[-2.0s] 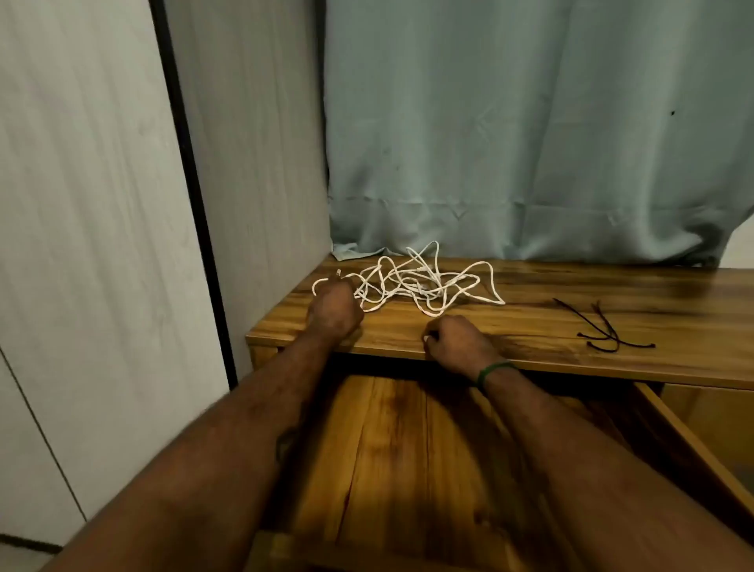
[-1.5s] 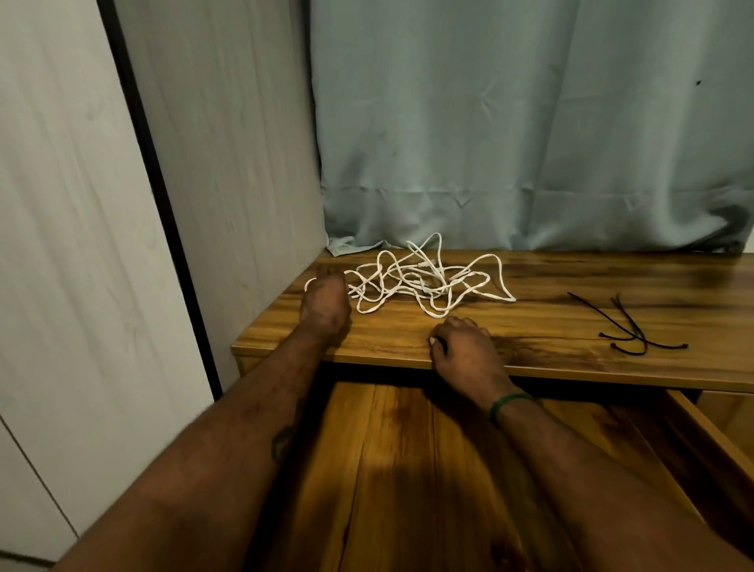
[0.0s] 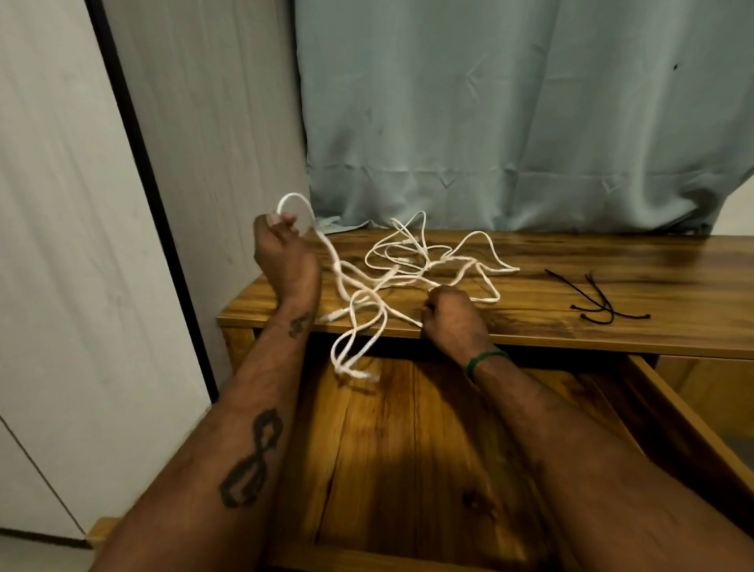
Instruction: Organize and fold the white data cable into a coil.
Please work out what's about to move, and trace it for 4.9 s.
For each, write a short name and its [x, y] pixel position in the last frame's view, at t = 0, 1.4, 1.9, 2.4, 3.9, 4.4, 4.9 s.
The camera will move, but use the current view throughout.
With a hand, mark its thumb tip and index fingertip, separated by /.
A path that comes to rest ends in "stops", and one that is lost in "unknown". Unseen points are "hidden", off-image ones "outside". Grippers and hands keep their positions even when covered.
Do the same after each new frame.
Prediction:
white data cable: [351, 301] [308, 265] [330, 273] [347, 273] [349, 308] [407, 316] [381, 281]
white data cable: [477, 265] [467, 241] [489, 259] stops
left hand: [270, 218]/[292, 222] [301, 273]/[302, 272] [294, 277]/[284, 272] [315, 259]/[313, 265] [338, 238]/[354, 260] [420, 281]/[422, 292] [349, 216]/[373, 232]
right hand: [428, 311]/[429, 313] [478, 257]/[475, 243] [404, 284]/[405, 282] [429, 262]/[427, 249] [391, 285]/[374, 278] [407, 268]/[407, 268] [394, 299]/[390, 283]

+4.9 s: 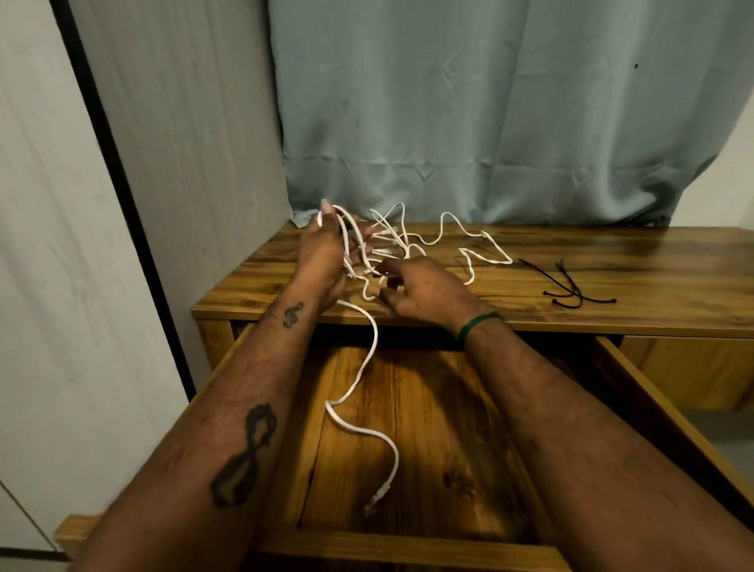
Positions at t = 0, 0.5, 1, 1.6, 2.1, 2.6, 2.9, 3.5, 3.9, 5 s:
white data cable: [359, 269] [365, 275] [368, 262] [350, 283] [376, 264] [328, 297] [350, 280] [353, 265] [349, 281] [336, 274]
left hand: [327, 204]/[351, 219] [324, 199]/[349, 221] [363, 223]/[380, 241] [317, 203]/[341, 235] [387, 233]/[398, 251] [315, 232]/[312, 226] [345, 224]/[378, 278] [337, 224]/[351, 227] [353, 231]/[372, 262] [349, 236]/[344, 235]
right hand: [373, 286]/[369, 271] [366, 249]/[355, 249] [390, 238]/[387, 246] [371, 260]/[364, 259] [409, 224]/[400, 246] [354, 326]/[348, 337] [373, 253]/[369, 257] [371, 298]/[371, 319] [376, 257]/[364, 267] [369, 272]/[370, 266]

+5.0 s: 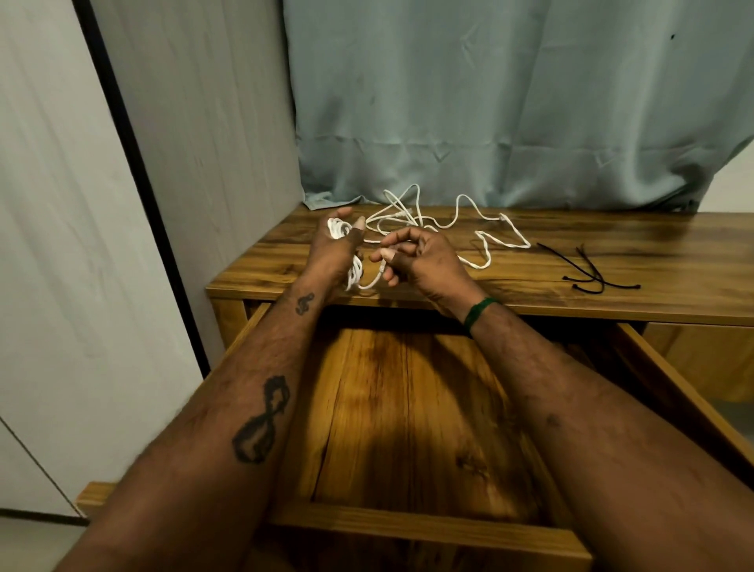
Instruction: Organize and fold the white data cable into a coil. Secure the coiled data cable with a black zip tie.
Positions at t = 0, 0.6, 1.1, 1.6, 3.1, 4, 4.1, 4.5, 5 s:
white data cable: [350, 254] [376, 284] [378, 291] [402, 264] [401, 261] [409, 265] [422, 270] [434, 276] [438, 252]
black zip tie: [593, 272] [593, 272] [593, 272] [593, 272] [593, 272] [593, 272] [593, 272] [596, 264] [600, 253]
left hand: [364, 215]/[358, 214] [411, 292]/[411, 279] [405, 304]/[417, 289] [380, 234]/[393, 256] [379, 235]/[388, 260] [404, 242]/[403, 270] [410, 249]/[405, 276] [417, 254]/[411, 281] [422, 232]/[418, 263]
right hand: [384, 252]/[385, 246] [390, 248]/[391, 248] [380, 256]/[378, 256] [411, 235]/[408, 245] [407, 238]/[402, 247] [417, 229]/[420, 252] [450, 220]/[455, 244] [574, 283]/[583, 274] [592, 262]/[588, 245]

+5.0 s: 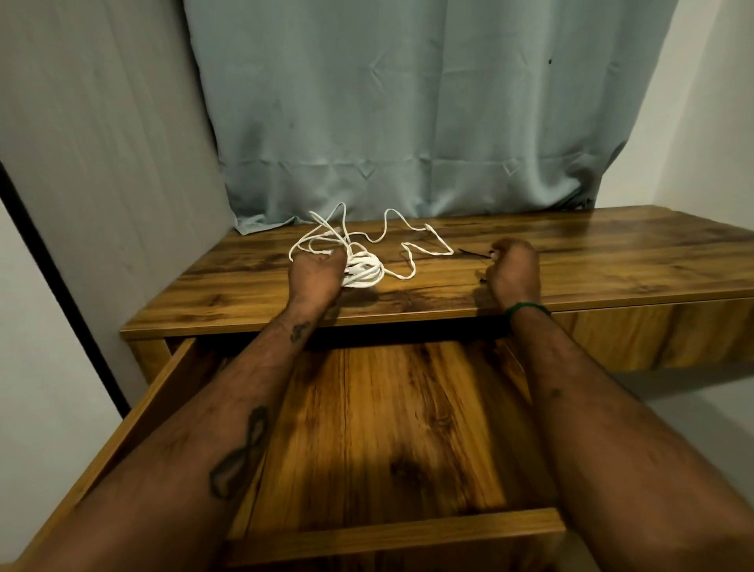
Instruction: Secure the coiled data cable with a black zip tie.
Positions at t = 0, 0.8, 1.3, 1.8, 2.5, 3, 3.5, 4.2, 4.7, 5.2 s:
white data cable: [359, 269] [360, 286] [354, 271] [371, 287] [373, 314] [344, 287] [338, 278] [344, 299] [357, 307] [355, 306]
black zip tie: [500, 256] [471, 238] [430, 273] [373, 355] [365, 291] [347, 330] [326, 317] [344, 262] [364, 296] [370, 305]
left hand: [342, 251]/[341, 281] [341, 265]/[340, 293] [344, 241]/[337, 273] [367, 263]/[361, 289] [373, 288]/[361, 303] [329, 261]/[325, 289] [320, 255]/[323, 279] [338, 275]/[335, 290] [353, 283]/[351, 291] [355, 280]/[355, 286]
right hand: [499, 264]/[495, 249] [500, 218]/[502, 216] [435, 241]/[418, 238] [397, 280]/[387, 280] [376, 280]/[367, 275] [376, 272]/[368, 290] [328, 320]/[325, 325] [346, 254]/[344, 265] [373, 257]/[371, 258] [367, 281]/[359, 285]

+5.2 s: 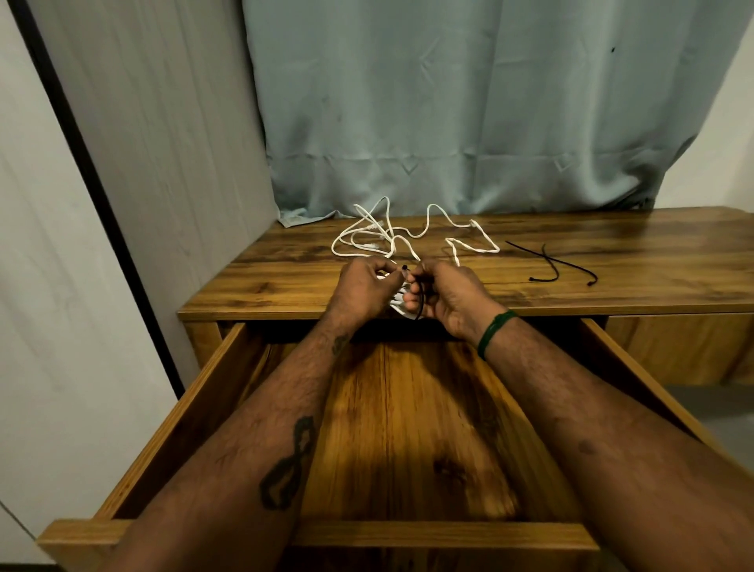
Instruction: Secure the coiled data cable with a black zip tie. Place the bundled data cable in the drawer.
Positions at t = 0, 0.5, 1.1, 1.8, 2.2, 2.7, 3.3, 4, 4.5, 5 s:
white data cable: [401, 300] [401, 299] [401, 299] [408, 314] [426, 324] [435, 329] [433, 313] [450, 303] [274, 271] [276, 267]
white data cable: [455, 236] [455, 236] [455, 236] [455, 236] [455, 236] [455, 236] [455, 236] [455, 236] [455, 236] [436, 233]
black zip tie: [421, 297] [423, 297] [423, 295] [423, 298] [433, 290] [444, 291] [438, 263] [458, 246] [220, 263] [220, 250]
left hand: [401, 273]/[401, 279] [401, 274]/[402, 277] [400, 270]/[401, 271] [414, 285]/[417, 287] [424, 291]/[429, 292] [441, 295]/[428, 308] [427, 289]/[419, 294] [445, 299]/[441, 294] [274, 280]/[266, 282] [283, 276]/[250, 265]
right hand: [415, 274]/[407, 277] [417, 276]/[406, 279] [415, 273]/[409, 276] [416, 276]/[415, 275] [458, 251]/[460, 253] [468, 254]/[472, 254] [420, 276]/[427, 279] [441, 252]/[443, 263] [388, 290]/[383, 284] [378, 293]/[375, 287]

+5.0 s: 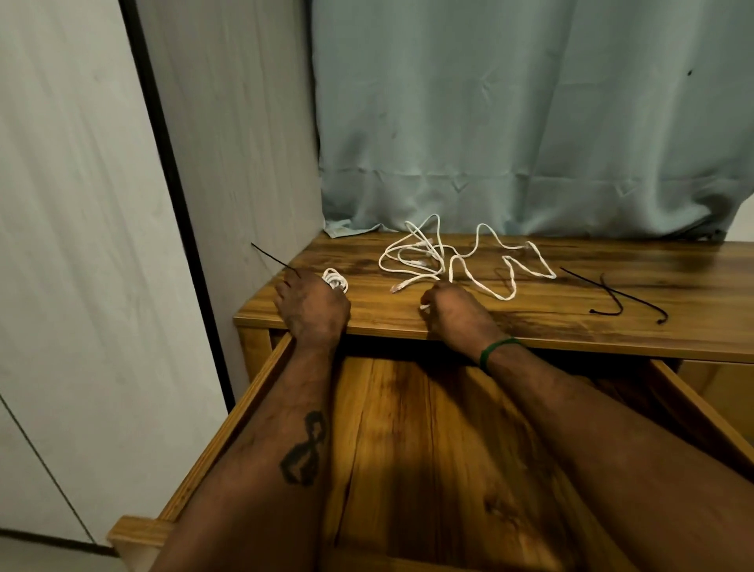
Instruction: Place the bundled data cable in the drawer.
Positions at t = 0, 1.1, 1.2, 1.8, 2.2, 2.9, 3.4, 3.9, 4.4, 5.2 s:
white data cable: [500, 259] [486, 263] [475, 253] [481, 269] [484, 271] [485, 269] [461, 291] [436, 295] [447, 297] [404, 293]
black zip tie: [282, 262] [300, 271] stops
left hand: [335, 289]/[304, 276] [399, 253]/[410, 269] [404, 255]/[413, 274] [445, 262]/[464, 284] [452, 313]/[446, 317] [461, 280]/[452, 308] [395, 231]/[404, 250] [433, 241]/[429, 255] [449, 303]/[458, 312] [383, 233]/[399, 241]
right hand: [429, 314]/[426, 307] [440, 322]/[423, 291] [453, 309]/[445, 273] [481, 276]/[480, 289] [478, 276]/[477, 294] [475, 281]/[477, 304] [422, 338]/[421, 318] [453, 289]/[453, 286] [459, 279]/[465, 291] [432, 324]/[424, 301]

